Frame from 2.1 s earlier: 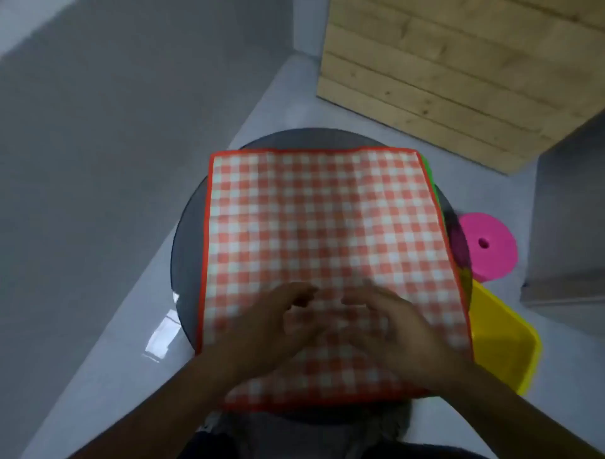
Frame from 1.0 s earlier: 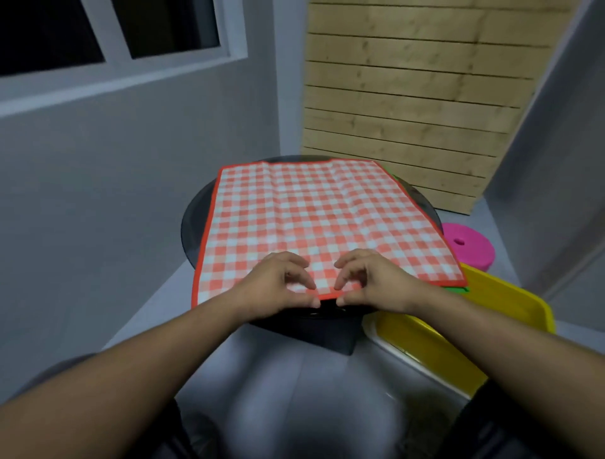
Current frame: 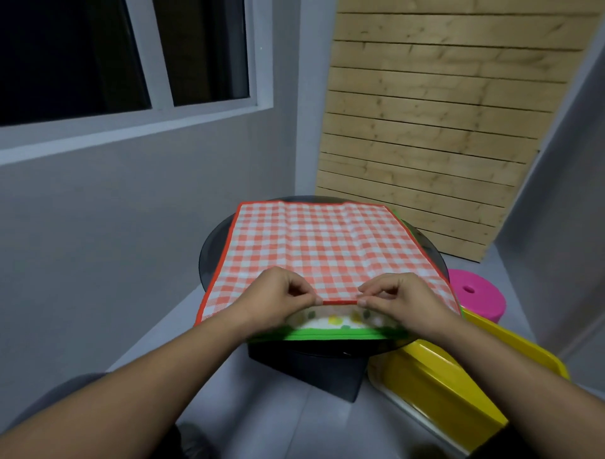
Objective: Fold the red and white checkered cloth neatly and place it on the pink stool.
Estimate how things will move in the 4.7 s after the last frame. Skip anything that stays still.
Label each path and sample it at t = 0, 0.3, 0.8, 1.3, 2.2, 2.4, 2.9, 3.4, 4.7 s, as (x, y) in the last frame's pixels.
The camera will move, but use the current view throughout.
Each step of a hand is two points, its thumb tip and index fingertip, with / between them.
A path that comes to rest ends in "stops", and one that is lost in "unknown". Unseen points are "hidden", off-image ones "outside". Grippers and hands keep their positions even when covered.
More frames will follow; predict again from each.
red and white checkered cloth: (323, 251) (326, 232) (324, 251) (322, 258) (320, 252) (322, 252) (322, 244) (320, 241) (317, 252)
left hand: (321, 298)/(320, 303) (321, 248)/(317, 254) (309, 210)/(295, 214) (303, 221)/(300, 227) (302, 223)/(299, 227) (303, 223)/(299, 227) (307, 257)/(304, 245) (277, 258)/(262, 244) (314, 244)/(310, 231)
right hand: (358, 303)/(360, 302) (370, 260)/(372, 262) (354, 208)/(363, 217) (348, 227)/(356, 231) (317, 246)/(321, 231) (316, 257)/(322, 240) (315, 259)/(323, 242) (316, 260)/(323, 242) (351, 210)/(353, 209)

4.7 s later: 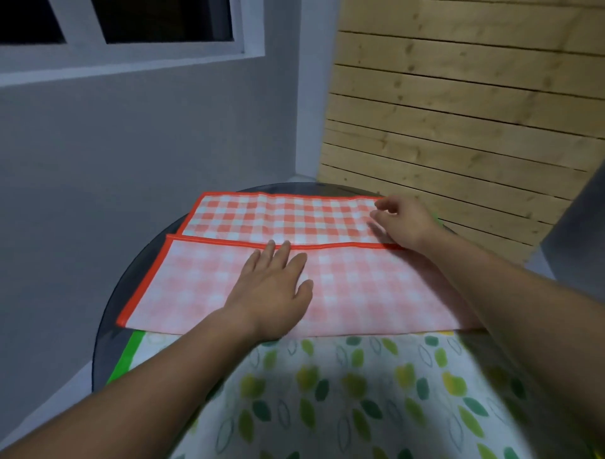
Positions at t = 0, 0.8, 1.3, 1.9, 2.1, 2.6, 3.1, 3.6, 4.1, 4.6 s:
red and white checkered cloth: (317, 260) (319, 259) (324, 254) (334, 299) (332, 296) (330, 297) (325, 293) (328, 293) (321, 295) (336, 295)
left hand: (309, 275)/(304, 247) (311, 276)/(305, 246) (312, 274)/(306, 264) (322, 353)/(327, 291) (311, 349)/(315, 296) (308, 343)/(313, 296) (308, 343)/(313, 300) (316, 283)/(321, 250) (255, 264)/(224, 235) (353, 288)/(353, 257)
right hand: (371, 211)/(373, 208) (351, 193)/(354, 179) (376, 201)/(380, 207) (399, 347)/(400, 350) (400, 351)/(401, 355) (400, 347)/(399, 356) (341, 272)/(345, 242) (333, 280)/(337, 250) (337, 282)/(343, 250) (381, 276)/(392, 247)

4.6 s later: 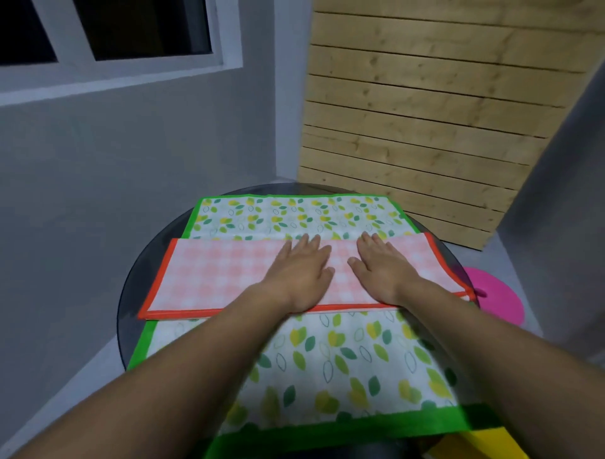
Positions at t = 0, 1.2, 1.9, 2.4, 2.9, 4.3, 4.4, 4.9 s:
red and white checkered cloth: (317, 274) (291, 306) (296, 315) (295, 318) (292, 300) (294, 254) stops
left hand: (330, 266)/(329, 242) (271, 260)/(256, 263) (295, 455)/(286, 402) outside/(290, 415) (296, 425)/(289, 399) (259, 281)/(244, 272) (258, 279)/(249, 276) (264, 280)/(256, 266)
right hand: (352, 256)/(361, 234) (337, 295)/(334, 290) outside/(325, 403) (331, 446)/(339, 434) (334, 383)/(343, 395) (327, 261)/(338, 255) (329, 262)/(342, 254) (323, 287)/(330, 276)

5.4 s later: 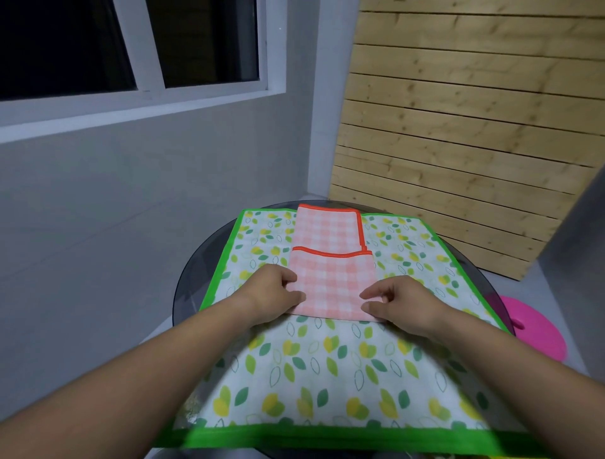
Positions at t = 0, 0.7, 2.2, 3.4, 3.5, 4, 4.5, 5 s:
red and white checkered cloth: (331, 266) (333, 266) (332, 267) (354, 265) (352, 263) (340, 269) (341, 282) (341, 286)
left hand: (303, 292)/(300, 284) (319, 295)/(316, 289) (314, 313)/(304, 270) (326, 232)/(326, 230) (326, 225)/(325, 223) (313, 277)/(307, 253) (311, 289)/(293, 277) (309, 281)/(289, 288)
right hand: (362, 301)/(361, 292) (361, 305)/(359, 294) (360, 329)/(360, 304) (402, 232)/(396, 231) (391, 249)/(393, 232) (370, 281)/(377, 268) (375, 286)/(382, 270) (373, 294)/(383, 269)

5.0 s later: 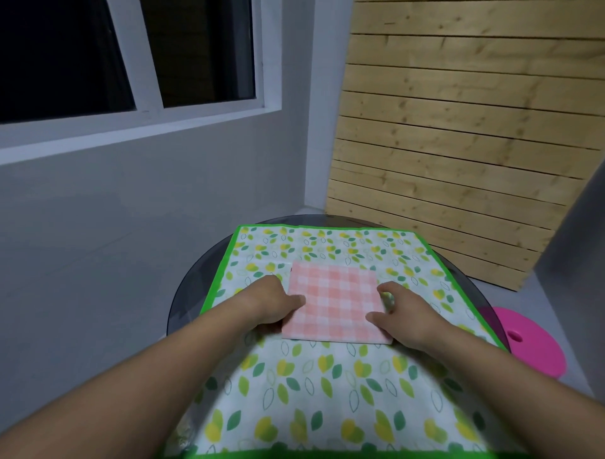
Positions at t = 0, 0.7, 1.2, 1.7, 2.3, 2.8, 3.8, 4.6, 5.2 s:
red and white checkered cloth: (336, 302) (331, 301) (334, 304) (329, 307) (336, 306) (335, 303) (457, 296) (576, 308) (529, 335)
left hand: (304, 297)/(284, 305) (295, 301)/(296, 292) (322, 301)/(316, 273) (322, 302)/(312, 272) (325, 303)/(312, 272) (309, 295)/(288, 275) (421, 287)/(400, 269) (557, 300)/(525, 285) (532, 333)/(500, 323)
right hand: (367, 310)/(377, 284) (365, 307)/(361, 295) (363, 303)/(360, 298) (336, 291)/(341, 266) (351, 318)/(352, 287) (370, 289)/(376, 271) (502, 308)/(507, 298) outside (548, 341)/(554, 344)

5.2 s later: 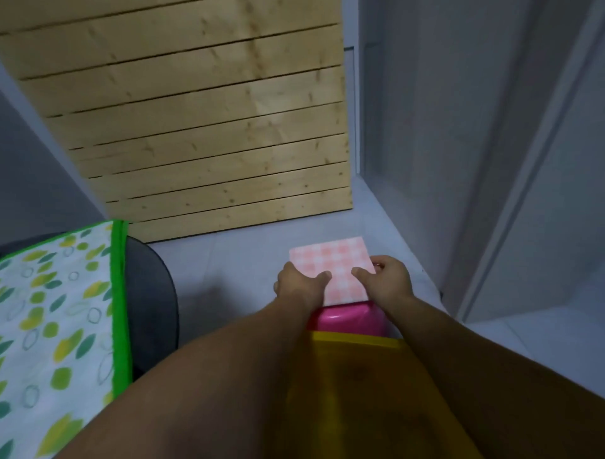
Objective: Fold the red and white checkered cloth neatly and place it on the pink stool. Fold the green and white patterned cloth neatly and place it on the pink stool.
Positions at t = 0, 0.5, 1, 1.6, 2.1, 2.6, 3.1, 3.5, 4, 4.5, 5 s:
red and white checkered cloth: (335, 271) (336, 273) (322, 280) stops
green-edged leaf-patterned cloth: (52, 331) (52, 331) (52, 331) (52, 331) hidden hidden hidden hidden outside outside outside
left hand: (332, 269)/(305, 273) (332, 262)/(295, 258) (242, 221)/(223, 230) unknown
right hand: (352, 269)/(362, 265) (358, 263)/(374, 253) (278, 247)/(291, 242) unknown

